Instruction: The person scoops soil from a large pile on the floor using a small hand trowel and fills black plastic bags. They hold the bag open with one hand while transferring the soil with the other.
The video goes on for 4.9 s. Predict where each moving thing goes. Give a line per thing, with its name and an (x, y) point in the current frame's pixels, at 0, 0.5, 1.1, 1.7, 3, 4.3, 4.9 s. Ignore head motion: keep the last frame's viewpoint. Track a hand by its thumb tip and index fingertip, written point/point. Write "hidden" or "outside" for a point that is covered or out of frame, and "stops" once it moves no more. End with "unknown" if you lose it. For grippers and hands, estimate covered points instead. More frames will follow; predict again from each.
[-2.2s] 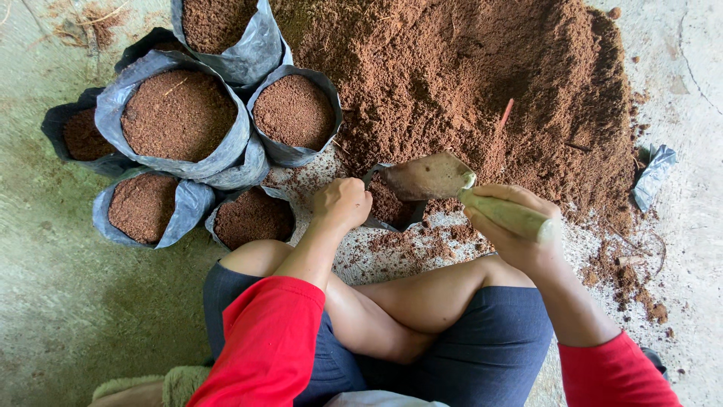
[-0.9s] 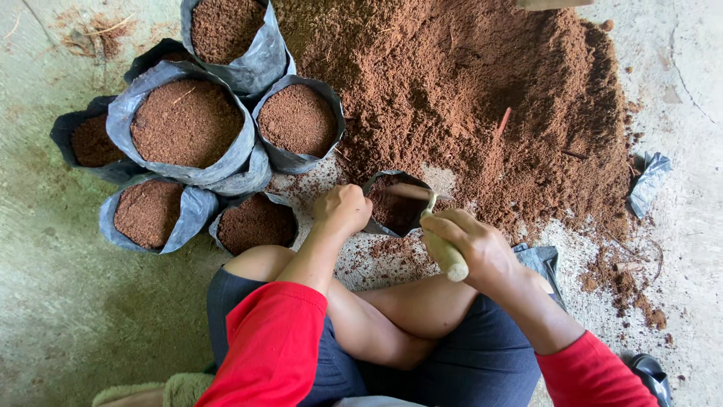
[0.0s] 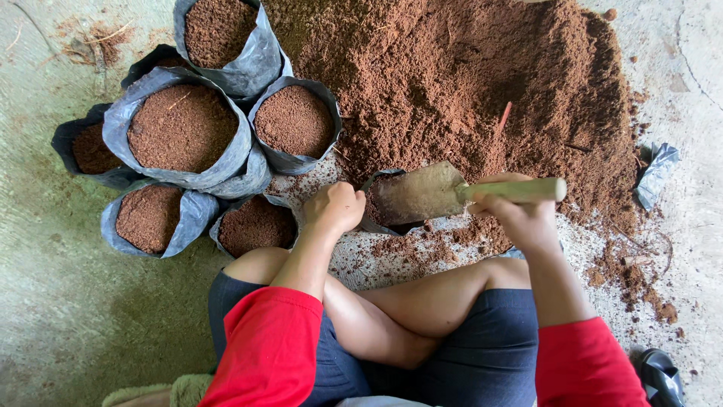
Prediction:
hand trowel with wooden handle: (454, 192) (436, 194) (436, 200) (436, 198) (436, 198) (424, 188) (485, 166)
left hand: (357, 192)/(350, 203) (350, 173)/(346, 185) (350, 171)/(345, 178) (349, 171)/(340, 177) (349, 169)/(344, 179) (374, 202)/(370, 202) (369, 202)/(371, 190)
right hand: (476, 197)/(477, 184) (459, 189)/(457, 184) (461, 194)/(458, 189) (461, 194)/(457, 189) (464, 192)/(460, 187) (422, 196)/(428, 195) (469, 158)/(484, 154)

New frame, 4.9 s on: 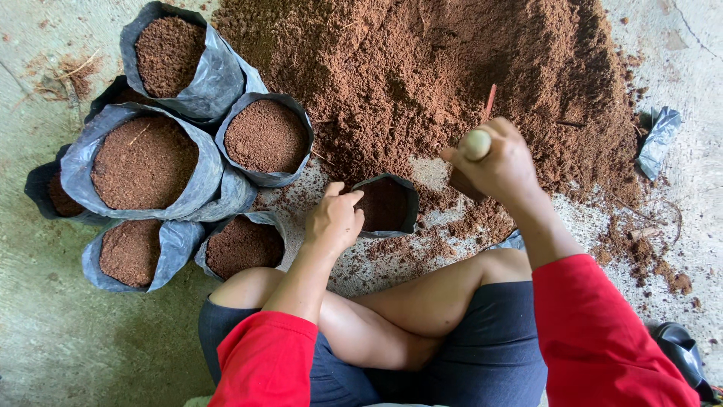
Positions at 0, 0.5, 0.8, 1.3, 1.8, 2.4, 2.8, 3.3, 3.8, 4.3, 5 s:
hand trowel with wooden handle: (470, 161) (494, 144) (473, 156) (450, 157) (486, 162) (467, 188) (457, 197) (477, 199) (509, 212) (416, 231) (417, 198)
left hand: (354, 211)/(356, 198) (353, 215)/(357, 201) (352, 215)/(356, 201) (352, 213)/(358, 194) (355, 215)/(360, 195) (359, 217)/(356, 190) (352, 216)/(355, 189) (376, 205)/(366, 203) (392, 139)/(385, 131) (349, 210)/(339, 232) (350, 215)/(344, 224)
right hand: (453, 155)/(468, 149) (508, 151)/(520, 141) (495, 154)/(500, 152) (471, 149)/(483, 161) (525, 155)/(533, 165) (503, 185)/(509, 181) (464, 220)/(476, 202) (484, 223)/(500, 203) (518, 241)/(536, 224) (426, 253)/(423, 234) (409, 220)/(417, 195)

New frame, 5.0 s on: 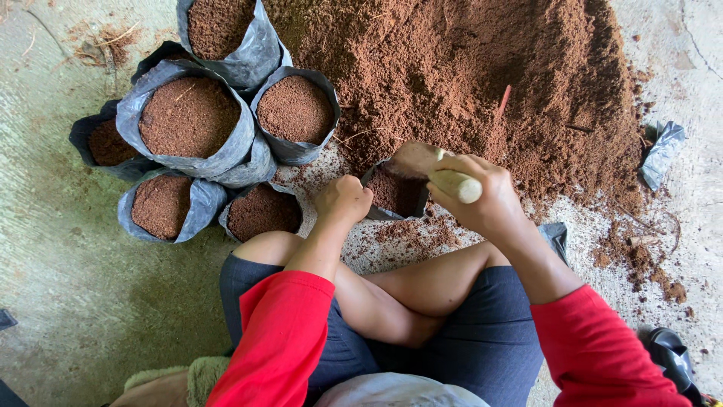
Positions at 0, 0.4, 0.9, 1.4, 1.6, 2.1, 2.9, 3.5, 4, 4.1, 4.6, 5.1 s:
hand trowel with wooden handle: (436, 170) (446, 180) (441, 185) (441, 187) (443, 188) (441, 187) (503, 175) (520, 155) (475, 147) (468, 146) (488, 144) (510, 167)
left hand: (367, 190)/(360, 200) (367, 190)/(363, 197) (370, 190)/(364, 198) (366, 162)/(360, 192) (368, 163)/(357, 193) (365, 161)/(355, 190) (424, 225)/(412, 204) (384, 193)/(383, 192) (369, 173)/(371, 175) (369, 171)/(373, 174) (378, 186)/(379, 179) (375, 176)/(358, 180)
right hand: (428, 190)/(437, 166) (466, 176)/(473, 169) (468, 178)/(472, 175) (468, 183)/(471, 179) (470, 181)/(472, 178) (466, 180)/(471, 176) (532, 176)/(540, 189) (535, 156)/(546, 158) (496, 142)/(507, 155) (487, 140)/(497, 153) (509, 140)/(515, 152) (548, 161)/(552, 171)

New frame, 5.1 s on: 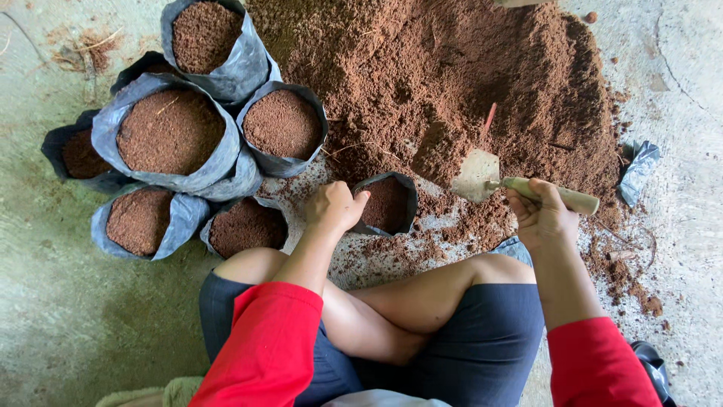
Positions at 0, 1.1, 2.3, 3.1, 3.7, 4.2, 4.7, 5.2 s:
hand trowel with wooden handle: (495, 183) (449, 204) (418, 207) (415, 213) (446, 193) (431, 195) (429, 197) (419, 205)
left hand: (362, 191)/(345, 195) (360, 188)/(359, 194) (354, 205)/(346, 216) (356, 214)/(344, 218) (352, 212)/(340, 215) (334, 189)/(333, 194) (333, 176)/(329, 175) (330, 171)/(323, 169)
right hand: (531, 179)/(536, 189) (453, 215)/(465, 200) (420, 227)/(422, 210) (420, 230)/(424, 212) (467, 195)/(471, 184) (459, 189)/(464, 183) (455, 191)/(461, 187) (446, 201)/(451, 195)

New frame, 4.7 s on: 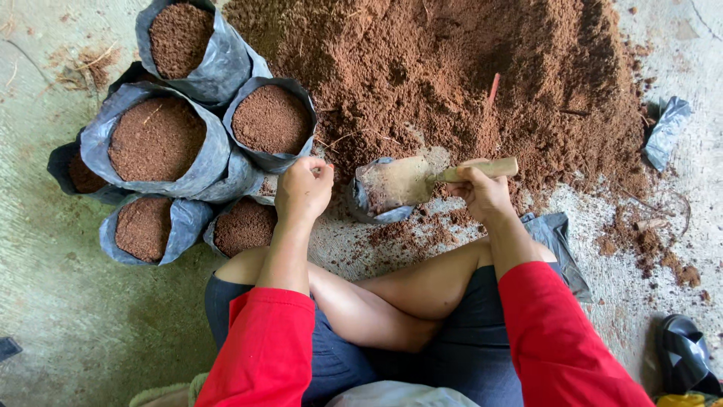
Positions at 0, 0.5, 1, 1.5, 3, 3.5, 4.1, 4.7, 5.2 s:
hand trowel with wooden handle: (432, 179) (422, 188) (420, 190) (423, 179) (415, 187) (425, 173) (480, 164) (411, 172) (411, 172)
left hand: (326, 166)/(324, 166) (324, 161)/(318, 160) (322, 162)/(316, 159) (323, 157)/(315, 156) (328, 153)/(317, 157) (332, 156)/(319, 158) (366, 191)/(355, 204) (368, 185)/(365, 182) (355, 186)/(354, 194)
right hand: (458, 170)/(465, 165) (450, 182)/(455, 175) (450, 184)/(453, 177) (451, 174)/(455, 169) (447, 177)/(449, 171) (454, 170)/(458, 163) (488, 169)/(490, 160) (412, 182)/(422, 172) (411, 185)/(421, 178)

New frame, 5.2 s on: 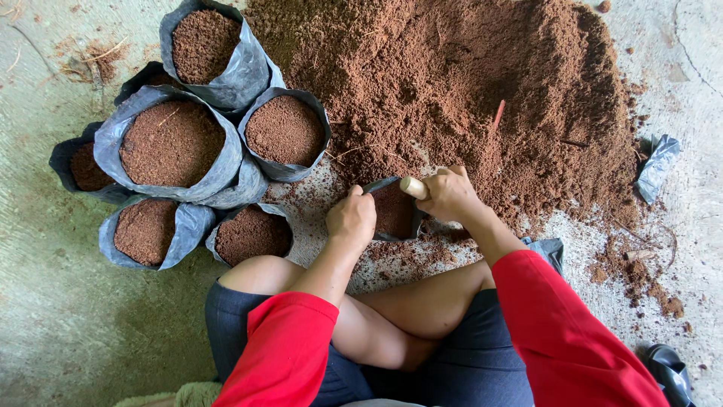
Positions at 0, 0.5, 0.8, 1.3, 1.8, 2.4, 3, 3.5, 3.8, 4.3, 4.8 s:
hand trowel with wooden handle: (418, 190) (465, 170) (499, 162) (479, 155) (448, 142) (489, 165) (470, 209) (469, 208) (471, 217) (470, 205) (434, 204)
left hand: (362, 200)/(360, 207) (362, 193)/(360, 194) (359, 198)/(368, 186) (358, 195)/(354, 201) (359, 194)/(354, 198) (361, 197)/(348, 205) (365, 189)/(361, 200) (363, 189)/(363, 200) (364, 192)/(361, 202) (361, 199)/(355, 209) (329, 176)/(320, 182)
right hand: (416, 203)/(427, 197) (447, 173)/(462, 168) (503, 166)/(514, 158) (501, 152)/(512, 159) (466, 138)/(471, 149) (527, 163)/(531, 170) (504, 214)/(508, 204) (472, 230)/(487, 213) (478, 235)/(489, 221) (500, 208)/(505, 200) (473, 196)/(472, 192)

